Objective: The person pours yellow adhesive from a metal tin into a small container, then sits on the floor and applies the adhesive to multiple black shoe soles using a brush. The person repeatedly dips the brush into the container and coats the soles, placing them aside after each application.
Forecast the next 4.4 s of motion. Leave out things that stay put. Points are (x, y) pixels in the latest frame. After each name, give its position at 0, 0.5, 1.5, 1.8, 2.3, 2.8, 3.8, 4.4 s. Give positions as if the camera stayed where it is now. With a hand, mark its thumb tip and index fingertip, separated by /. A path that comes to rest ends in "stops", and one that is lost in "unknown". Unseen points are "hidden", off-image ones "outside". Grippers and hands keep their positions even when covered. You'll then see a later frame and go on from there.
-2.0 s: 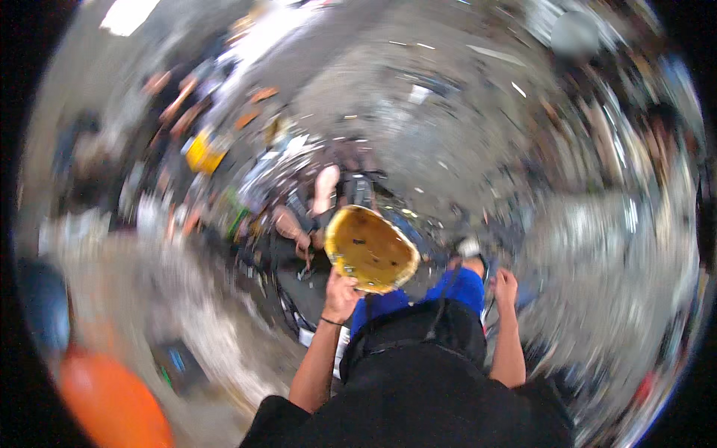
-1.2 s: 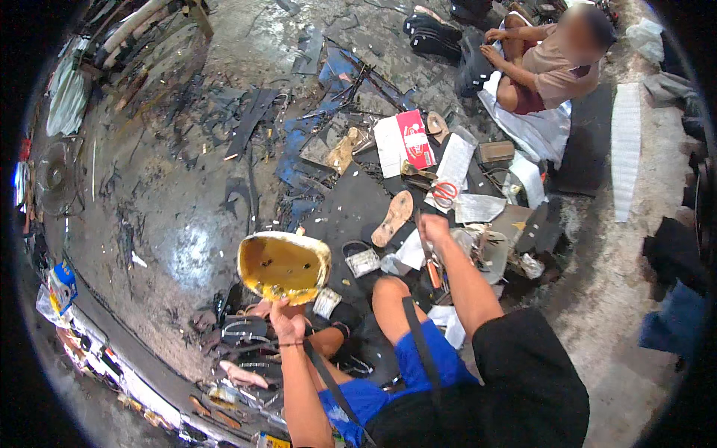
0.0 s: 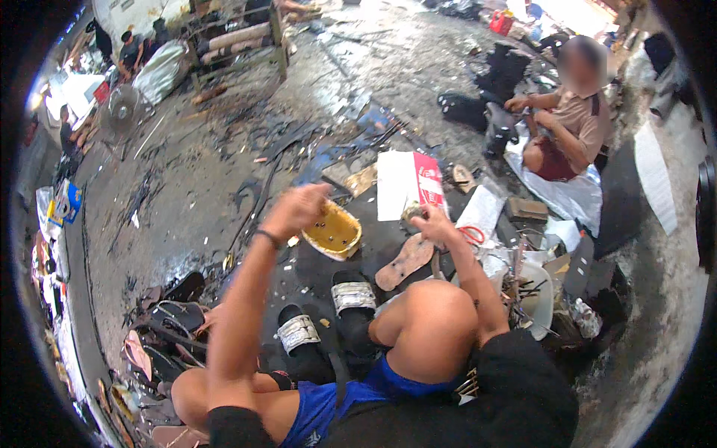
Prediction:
wooden-handled glue brush: (414, 215) (457, 254) (410, 208) (382, 208) (346, 212) (378, 242) (259, 204) (252, 232)
red and white cardboard piece: (410, 185) (444, 206) (427, 197) stops
black thong sandal: hidden hidden (176, 321) (182, 320) (270, 308) (266, 291) (257, 262) (229, 241)
left hand: (322, 194)/(318, 189) (425, 217)/(423, 217) (195, 327)/(184, 313) (192, 338)/(185, 323) (295, 353)/(277, 329) (285, 295)/(266, 285) (243, 274)/(255, 261) (212, 267)/(241, 254)
right hand: (411, 222)/(415, 215) (454, 262)/(462, 244) (394, 225)/(396, 221) (372, 215)/(376, 207) (346, 220)/(353, 213) (380, 253)/(388, 241) (255, 232)/(258, 223) (251, 250)/(252, 240)

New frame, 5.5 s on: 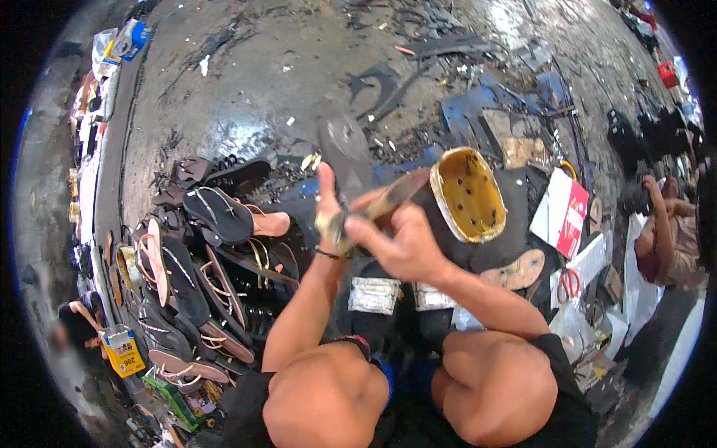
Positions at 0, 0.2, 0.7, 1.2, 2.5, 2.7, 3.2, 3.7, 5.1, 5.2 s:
wooden-handled glue brush: (370, 208) (434, 191) (506, 176) (508, 208) (434, 183) (396, 199) (403, 187) (421, 191) (499, 227) (483, 219)
black thong sandal: (347, 174) (343, 136) (311, 92) stops
black thong sandal: (218, 214) (218, 214) (215, 217) (335, 249) (356, 270) (346, 184) (352, 178) (375, 163) (362, 65) (362, 65)
pink thong sandal with black sole: hidden hidden hidden (231, 213) (231, 213) (231, 213) (231, 213) (231, 213) (357, 256) (357, 251)
left hand: (319, 169)/(355, 166) (315, 123)/(352, 119) (232, 195)/(226, 195) (378, 255)/(362, 219) (309, 245)/(354, 238) (303, 182)/(353, 179) (305, 169)/(351, 163) (346, 149)/(387, 153) (384, 263)/(380, 240) (387, 243)/(388, 223)
right hand: (367, 212)/(372, 200) (417, 200)/(418, 189) (487, 186)/(495, 181) (504, 210)/(495, 202) (438, 177)/(426, 173) (383, 207)/(387, 189) (380, 199)/(384, 187) (396, 213)/(397, 200) (485, 232)/(482, 223) (470, 223)/(468, 212)

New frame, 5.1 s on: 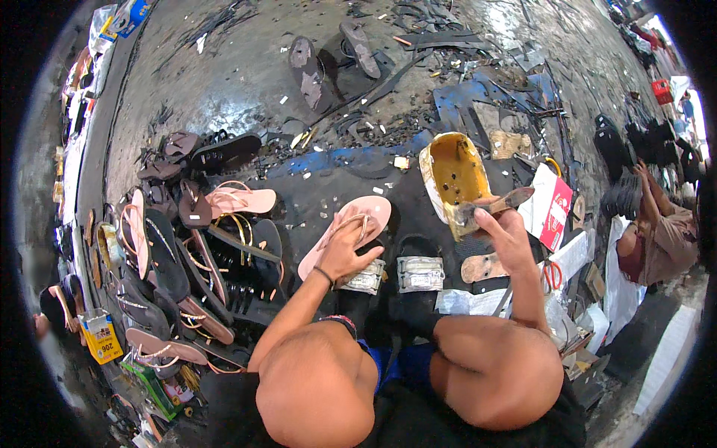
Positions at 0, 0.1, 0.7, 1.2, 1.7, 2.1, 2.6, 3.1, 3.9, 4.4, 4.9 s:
wooden-handled glue brush: (487, 209) (473, 199) (417, 174) (438, 151) (395, 169) (425, 155) (387, 188) (433, 96) (490, 231) (413, 149) (415, 154)
pink thong sandal with black sole: (345, 235) (345, 229) (370, 196) (336, 238) (344, 143) (333, 144) (339, 148) (419, 52) stops
pink thong sandal with black sole: (241, 202) (241, 202) (241, 202) (241, 202) (241, 202) (241, 202) (241, 202) (244, 196) (328, 226) (361, 210) (369, 186)
left hand: (371, 244)/(367, 220) (375, 224)/(376, 205) (338, 176)/(368, 171) (303, 216)/(348, 211) (302, 138)/(349, 137) (284, 134)/(333, 133) (303, 144)/(350, 143) (263, 215)/(254, 187) (355, 241)/(337, 207) (322, 180)/(352, 170) (318, 175)/(344, 165)
right hand: (474, 213)/(471, 206) (461, 201)/(459, 192) (398, 175)/(407, 162) (442, 148)/(427, 144) (385, 174)/(389, 163) (396, 166)/(401, 155) (370, 201)/(370, 192) (425, 86)/(422, 97) (485, 234)/(493, 233) (384, 173)/(391, 155) (391, 160)/(393, 149)

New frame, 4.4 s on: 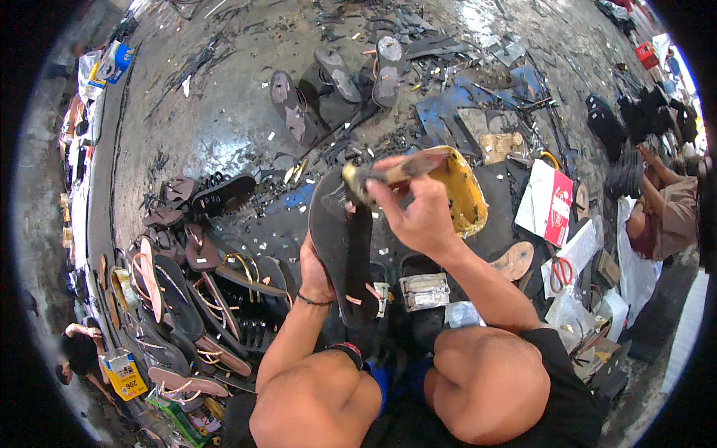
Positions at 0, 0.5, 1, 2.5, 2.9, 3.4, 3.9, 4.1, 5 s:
wooden-handled glue brush: (392, 175) (396, 179) (372, 210) (457, 119) (491, 177) (496, 225) (491, 231) (482, 210) (388, 181)
pink thong sandal with black sole: (344, 246) (348, 223) (322, 194) (427, 80) stops
black multi-strap sandal: (223, 196) (223, 196) (223, 196) (211, 186) (349, 262) (363, 250) (369, 247) (349, 229) (330, 199)
left hand: (313, 215)/(340, 201) (307, 211)/(332, 197) (293, 198)/(336, 196) (224, 190)/(224, 173) (326, 310)/(332, 280) (362, 273)/(345, 262) (375, 268)/(376, 245) (369, 231)/(372, 213) (262, 191)/(290, 175)
right hand: (367, 203)/(371, 184) (372, 190)/(374, 177) (365, 212)/(366, 200) (444, 117)/(443, 123) (473, 184)/(480, 181) (487, 234)/(494, 227) (482, 238)/(489, 230) (479, 215)/(475, 207) (373, 179)/(379, 166)

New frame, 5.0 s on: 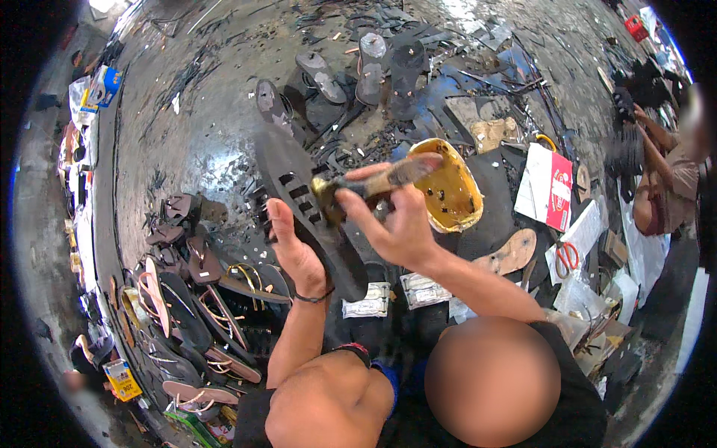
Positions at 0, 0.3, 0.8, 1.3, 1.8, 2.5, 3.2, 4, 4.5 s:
wooden-handled glue brush: (373, 184) (401, 132) (344, 216) (394, 170) (356, 185) (471, 81) (459, 162) (381, 184) (360, 225)
black multi-strap sandal: (310, 211) (307, 211) (318, 208) (301, 207) (326, 215) (456, 55) (449, 74) stops
pink thong sandal with black sole: (155, 297) (155, 297) (155, 297) (155, 297) (155, 297) (155, 297) (139, 287) (332, 243) (333, 238)
left hand: (249, 207)/(276, 187) (265, 209)/(283, 188) (271, 187)/(324, 172) (256, 194)/(286, 171) (277, 196)/(310, 180) (323, 255)/(333, 238) (169, 322)/(150, 294) (314, 215)/(335, 201) (303, 220)/(324, 205)
right hand: (357, 183)/(363, 169) (368, 146)/(375, 139) (326, 243)/(322, 217) (363, 181)/(369, 171) (339, 205)/(340, 186) (458, 86)/(469, 84) (455, 168)/(462, 162) (369, 202)/(373, 175) (348, 222)/(350, 209)

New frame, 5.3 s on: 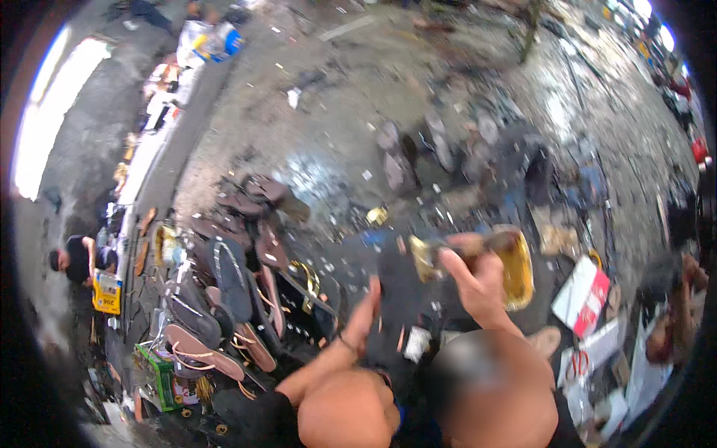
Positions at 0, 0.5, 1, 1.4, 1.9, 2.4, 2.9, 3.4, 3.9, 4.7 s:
wooden-handled glue brush: (459, 251) (450, 238) (450, 245) (445, 248) (466, 256) (531, 257) (530, 300) (469, 235) (485, 227) (453, 251)
pink thong sandal with black sole: (392, 300) (389, 225) (382, 216) (387, 224) (366, 207) (360, 164) stops
black thong sandal with studded strap: (231, 280) (231, 280) (231, 280) (231, 280) (231, 280) (225, 267) (402, 294) (415, 293) (421, 277) (418, 229)
left hand: (371, 273)/(410, 279) (367, 220)/(389, 214) (363, 210)/(376, 199) (365, 216)/(397, 218) (350, 201)/(364, 197) (250, 251)/(236, 246) (407, 311)/(403, 288) (398, 252)/(421, 251) (385, 260)/(413, 253) (375, 217)/(416, 224)
right hand: (444, 257)/(446, 246) (424, 259)/(429, 245) (439, 252)/(446, 240) (436, 251)/(441, 241) (448, 262)/(449, 253) (531, 262)/(538, 256) (519, 310)/(520, 304) (452, 243)/(459, 232) (456, 242)/(460, 233) (443, 253)/(443, 244)

